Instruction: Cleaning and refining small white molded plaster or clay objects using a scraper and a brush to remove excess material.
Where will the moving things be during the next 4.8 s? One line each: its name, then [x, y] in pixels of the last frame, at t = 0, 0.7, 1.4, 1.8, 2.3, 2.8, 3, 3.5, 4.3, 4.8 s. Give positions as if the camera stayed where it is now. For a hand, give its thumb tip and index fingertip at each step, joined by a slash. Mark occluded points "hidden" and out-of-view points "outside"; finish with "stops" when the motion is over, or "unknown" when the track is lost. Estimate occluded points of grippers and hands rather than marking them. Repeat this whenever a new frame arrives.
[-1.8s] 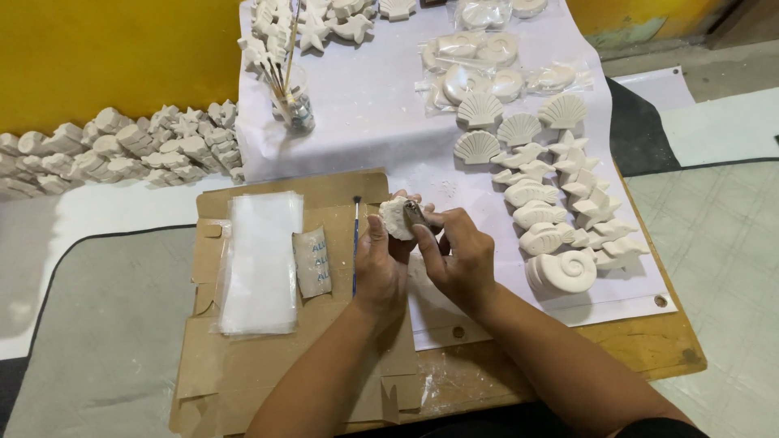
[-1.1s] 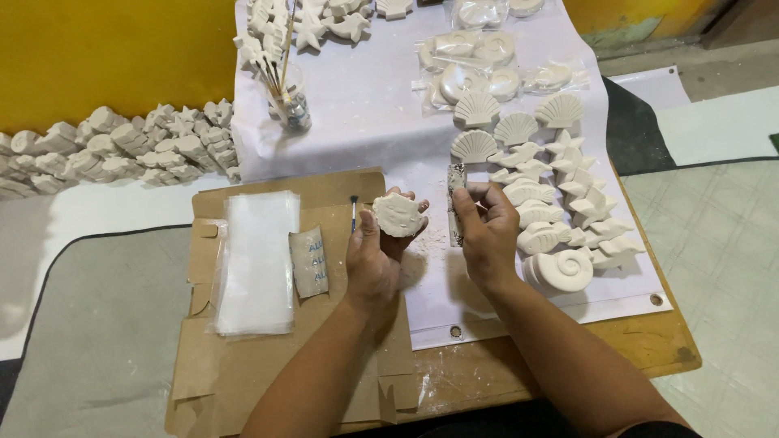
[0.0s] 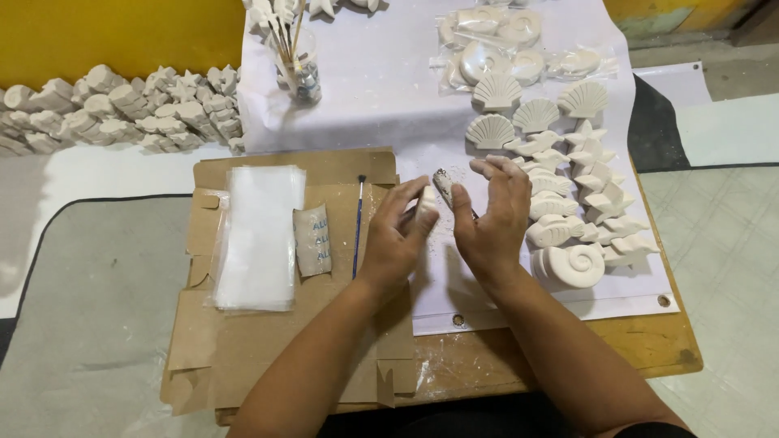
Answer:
white plaster scallop shell: [426, 203] [423, 204] [300, 163] [323, 165] [392, 190] [408, 196] [403, 198] stops
blue-handled paintbrush: [358, 229] [358, 229] [358, 229] [367, 241] [460, 199] [506, 206] [509, 222] [504, 235] [519, 230] [515, 235]
left hand: [435, 211]/[426, 176] [441, 228]/[406, 173] [259, 172]/[292, 137] [286, 169]/[315, 139] [363, 182]/[392, 170] [396, 189]/[414, 183] [398, 193]/[413, 186] [408, 202]/[419, 188] [383, 192]/[411, 185] [377, 188]/[410, 185]
right hand: [456, 181]/[473, 165] [442, 193]/[446, 180] [369, 241]/[382, 241] [364, 235]/[380, 239] [462, 203]/[452, 191] [513, 211]/[474, 197] [528, 224]/[479, 225] [508, 243]/[467, 235] [530, 231]/[485, 233] [524, 240]/[476, 239]

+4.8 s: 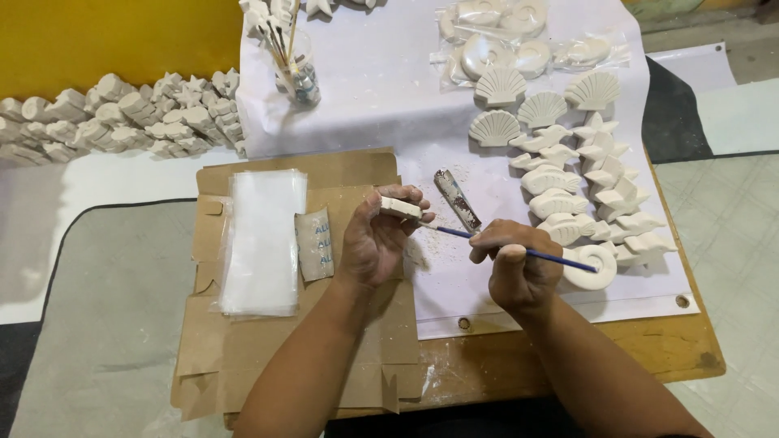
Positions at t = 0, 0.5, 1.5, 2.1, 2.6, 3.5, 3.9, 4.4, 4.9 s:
white plaster scallop shell: [400, 208] [395, 210] [394, 210] [398, 207] [400, 218] [406, 219] [408, 217] [414, 217] [417, 216]
blue-handled paintbrush: [508, 246] [508, 245] [502, 247] [517, 218] [513, 232] [503, 254] stops
left hand: [372, 194]/[405, 190] [366, 194]/[400, 192] [367, 196]/[398, 192] [426, 221]/[407, 201] [427, 216]/[410, 209] [425, 215]/[412, 208] stops
right hand: [519, 249]/[471, 247] [529, 251]/[479, 243] [513, 255]/[471, 250] [532, 216]/[491, 214] [526, 230]/[488, 230] [503, 257]/[475, 251] [503, 256]/[474, 247] [499, 252]/[471, 251] [506, 251]/[475, 254]

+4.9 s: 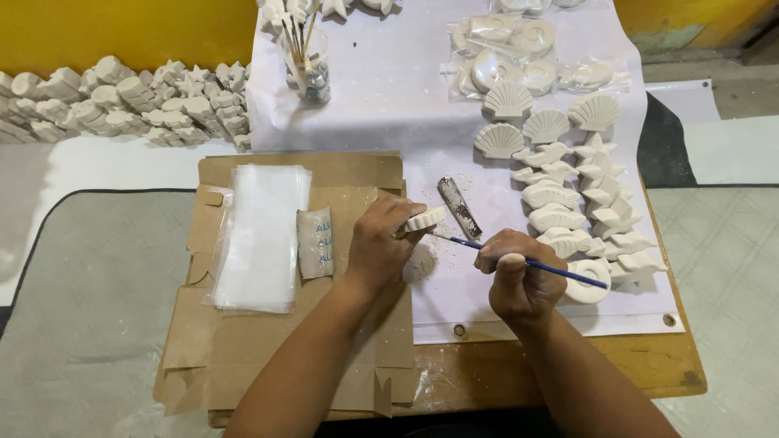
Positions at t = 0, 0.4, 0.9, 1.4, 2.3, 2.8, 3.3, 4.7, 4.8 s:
blue-handled paintbrush: [515, 258] [508, 258] [509, 260] [504, 263] [502, 266] [496, 266] [501, 272] [487, 280] [505, 279]
left hand: [434, 225]/[424, 209] [431, 221]/[426, 211] [429, 222]/[427, 215] [427, 225]/[426, 215] [430, 232]/[423, 218] [432, 231]/[421, 222] [427, 230]/[420, 221] [423, 237]/[418, 225] [429, 235]/[419, 223]
right hand: [517, 257]/[483, 259] [508, 260]/[478, 262] [507, 263]/[475, 261] [501, 268]/[473, 263] [496, 271]/[468, 267] [494, 271]/[465, 270] [492, 273]/[466, 275] [477, 287]/[455, 283] [499, 286]/[470, 278]

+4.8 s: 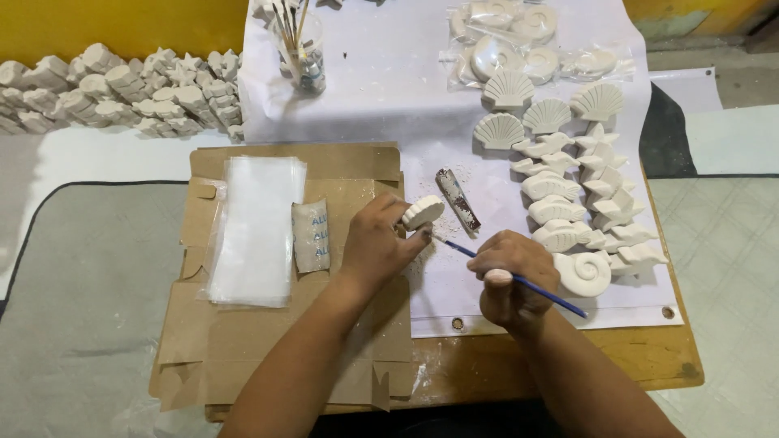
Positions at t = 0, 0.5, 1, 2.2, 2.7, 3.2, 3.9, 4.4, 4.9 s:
blue-handled paintbrush: [505, 274] [488, 248] [499, 250] [517, 247] [513, 254] [506, 250] [505, 243] [514, 242] [531, 249]
left hand: [427, 227]/[417, 215] [438, 220]/[430, 214] [439, 227]/[432, 200] [444, 230]/[436, 196] [443, 230]/[437, 195] [440, 232]/[434, 202] [437, 237]/[435, 190] [436, 238]/[435, 194] [444, 226]/[439, 202]
right hand: [499, 281]/[469, 272] [485, 257]/[455, 234] [498, 258]/[467, 238] [523, 249]/[483, 235] [517, 258]/[476, 246] [510, 254]/[470, 247] [512, 246]/[471, 240] [517, 244]/[477, 239] [530, 250]/[489, 244]

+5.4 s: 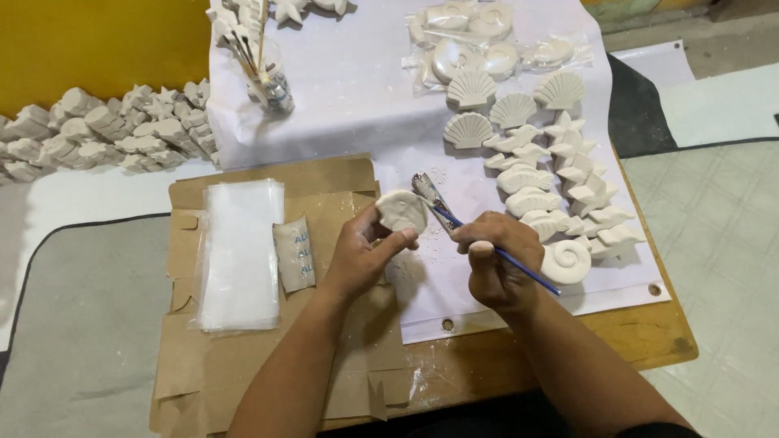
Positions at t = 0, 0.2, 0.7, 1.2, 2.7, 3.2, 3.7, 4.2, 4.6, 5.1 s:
white plaster scallop shell: [402, 213] [404, 211] [401, 209] [395, 203] [390, 203] stops
blue-handled paintbrush: [489, 242] [495, 250] [491, 249] [498, 255] [494, 258] [495, 249] [485, 253] [486, 251] [506, 235] [489, 242]
left hand: [416, 233]/[410, 214] [411, 229]/[410, 211] [408, 225]/[406, 220] [403, 222]/[402, 208] [347, 197]/[399, 177] [354, 198]/[412, 192] [356, 201]/[410, 189] [355, 201]/[410, 187] [359, 205]/[409, 187] [353, 203]/[414, 193]
right hand: [481, 247]/[451, 243] [494, 256]/[461, 245] [482, 252]/[452, 251] [496, 257]/[461, 257] [490, 264]/[454, 257] [492, 251]/[455, 249] [486, 252]/[448, 256] [482, 254]/[448, 255] [509, 234]/[469, 224] [495, 243]/[454, 247]

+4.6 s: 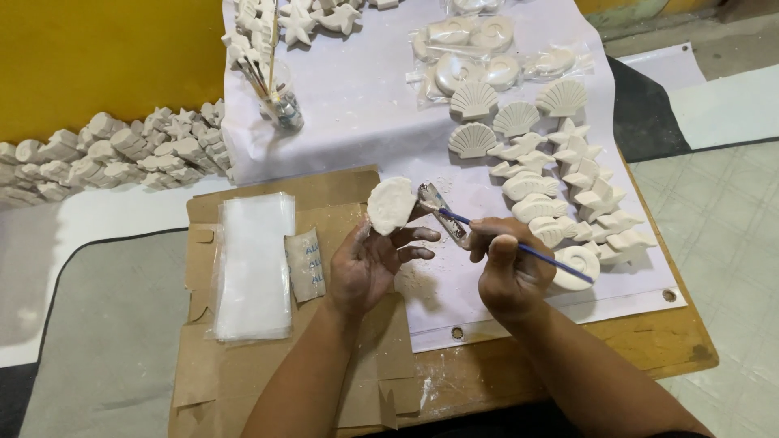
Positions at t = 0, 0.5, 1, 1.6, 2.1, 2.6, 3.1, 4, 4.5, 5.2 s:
white plaster scallop shell: [391, 204] [395, 208] [399, 212] [405, 213] [402, 216] [393, 214] [393, 216] [405, 218] [365, 204] [388, 214]
blue-handled paintbrush: [506, 241] [490, 249] [486, 244] [498, 250] [502, 248] [508, 256] [521, 256] [530, 234] [490, 211] [467, 249]
left hand: [364, 216]/[412, 197] [358, 214]/[416, 203] [375, 222]/[417, 213] [380, 225]/[415, 222] [373, 223]/[414, 217] [364, 220]/[411, 212] [366, 224]/[412, 206] [416, 250]/[385, 194] [382, 220]/[344, 190] [401, 231]/[373, 201]
right hand: [508, 240]/[470, 231] [495, 249]/[456, 253] [496, 249]/[453, 242] [514, 250]/[467, 252] [515, 248]/[471, 248] [511, 259]/[471, 255] [538, 262]/[487, 255] [554, 234]/[501, 230] [495, 205]/[465, 215] [456, 247]/[443, 240]

